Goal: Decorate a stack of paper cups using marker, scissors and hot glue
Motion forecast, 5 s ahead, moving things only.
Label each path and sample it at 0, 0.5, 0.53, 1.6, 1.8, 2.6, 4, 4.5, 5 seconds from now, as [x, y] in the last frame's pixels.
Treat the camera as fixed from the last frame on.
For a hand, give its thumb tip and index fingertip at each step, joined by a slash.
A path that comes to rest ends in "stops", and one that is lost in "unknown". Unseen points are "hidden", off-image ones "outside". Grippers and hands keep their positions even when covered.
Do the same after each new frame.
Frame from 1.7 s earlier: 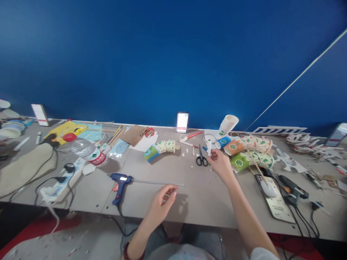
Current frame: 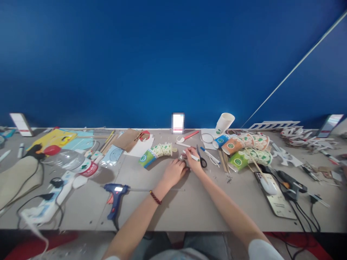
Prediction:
right hand: [186, 149]/[185, 151] [183, 155]/[182, 154] [183, 155]/[182, 154] [183, 152]/[186, 159] stops

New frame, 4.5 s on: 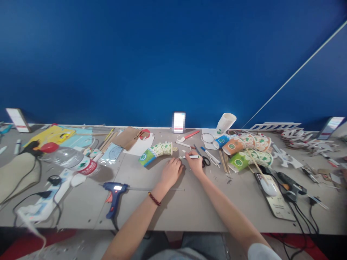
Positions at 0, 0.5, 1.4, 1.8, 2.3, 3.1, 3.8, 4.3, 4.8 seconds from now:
white marker pen: [191, 157] [192, 157] [196, 155] [200, 173] [202, 200] [216, 180] [208, 177] [208, 181] [209, 183]
green marker cap: hidden hidden [175, 162] [177, 171] [183, 198] hidden hidden hidden [214, 197]
blue hot glue gun: [116, 194] [116, 194] [116, 194] [116, 194] [116, 194] [116, 195] [115, 195] [125, 182] [162, 178]
left hand: [183, 166]/[182, 166] [183, 166]/[182, 166] [181, 161]/[178, 162] [184, 174]/[182, 174] [188, 199]/[186, 203] [122, 204]/[108, 204] [117, 210]/[111, 211] [125, 201]/[120, 201] [162, 195]/[160, 197]
right hand: [187, 153]/[188, 159] [188, 153]/[189, 158] [195, 150]/[192, 154] [198, 163]/[194, 171] [195, 188]/[195, 207] [208, 177]/[209, 177] [208, 177]/[207, 172] [205, 179]/[203, 178] [164, 196]/[159, 187]

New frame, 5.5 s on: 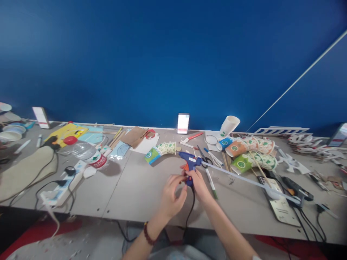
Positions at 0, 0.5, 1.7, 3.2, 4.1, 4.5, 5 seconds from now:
blue hot glue gun: [190, 164] [198, 155] [203, 157] [196, 167] [192, 172] stops
paper cup stack with green and blue top: [161, 150] [162, 150] [154, 156] [169, 162] [171, 164] stops
left hand: [183, 186]/[186, 179] [159, 157]/[151, 146] [143, 149]/[152, 147] [163, 154]/[171, 155] [166, 155]/[173, 156] stops
right hand: [187, 171]/[182, 168] [194, 165]/[190, 161] [199, 165]/[194, 164] [189, 173]/[187, 172] [185, 178]/[185, 180] [185, 178]/[187, 183] [186, 177]/[187, 184]

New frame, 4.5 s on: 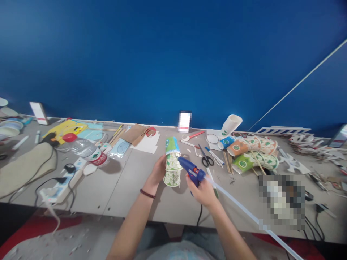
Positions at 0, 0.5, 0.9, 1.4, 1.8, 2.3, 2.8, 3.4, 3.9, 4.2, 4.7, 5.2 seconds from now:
right hand: [187, 177]/[188, 182] [188, 176]/[189, 183] [188, 177]/[190, 185] [187, 177]/[191, 186] [187, 178]/[191, 187] [188, 179]/[192, 189] [187, 180]/[192, 189] [187, 181]/[190, 189] [187, 180]/[186, 183] [187, 178]/[186, 181] stops

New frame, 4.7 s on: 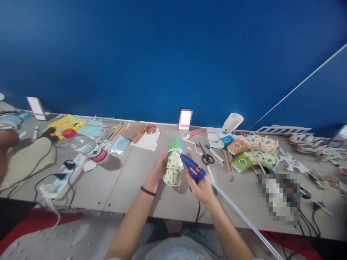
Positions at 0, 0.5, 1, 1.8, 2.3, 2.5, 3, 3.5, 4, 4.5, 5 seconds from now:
blue hot glue gun: [194, 169] [193, 169] [192, 171] [191, 172] [192, 172] [192, 173] [191, 175] [196, 175] [201, 176] [195, 184] [189, 190]
paper cup stack with green and blue top: [174, 162] [174, 162] [174, 161] [173, 161] [173, 161] [173, 161] [172, 160] [173, 159] [166, 155] [153, 152] [151, 152]
left hand: [170, 152]/[177, 153] [170, 151]/[177, 154] [170, 151]/[178, 154] [170, 152]/[177, 154] [169, 151]/[178, 154] [169, 151]/[177, 154] [169, 151]/[172, 149] [170, 152]/[171, 148] [160, 146]/[167, 146] [142, 145]/[153, 142] [139, 146]/[149, 141]
right hand: [187, 175]/[186, 178] [187, 174]/[187, 176] [187, 175]/[187, 173] [188, 177]/[188, 176] [188, 178]/[187, 175] [187, 178]/[186, 176] [190, 180]/[189, 177] [190, 181]/[188, 179] [196, 181]/[192, 180] [193, 188]/[193, 194] [189, 193]/[194, 202]

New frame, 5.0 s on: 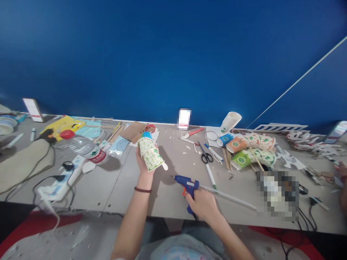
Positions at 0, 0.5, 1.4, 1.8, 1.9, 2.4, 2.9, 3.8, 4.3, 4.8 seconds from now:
paper cup stack with green and blue top: [150, 152] [152, 152] [151, 152] [154, 152] [154, 152] [154, 152] [160, 148] [169, 146] stops
small white paper piece: [185, 153] [185, 153] [184, 152] [184, 152] [183, 153] [185, 153] [181, 144] [179, 139] stops
left hand: [138, 147]/[147, 141] [140, 146]/[150, 141] [139, 145]/[150, 141] [142, 146]/[153, 142] [142, 145]/[154, 142] [142, 145]/[154, 142] [151, 143]/[160, 139] [166, 142]/[166, 136] [169, 144]/[166, 136] [169, 145]/[167, 137]
right hand: [189, 192]/[194, 201] [186, 196]/[190, 202] [189, 155]/[187, 154] [185, 153]/[184, 154] [185, 153]/[184, 154] [186, 154]/[185, 154] [181, 145]/[182, 145] [181, 142]/[182, 138] stops

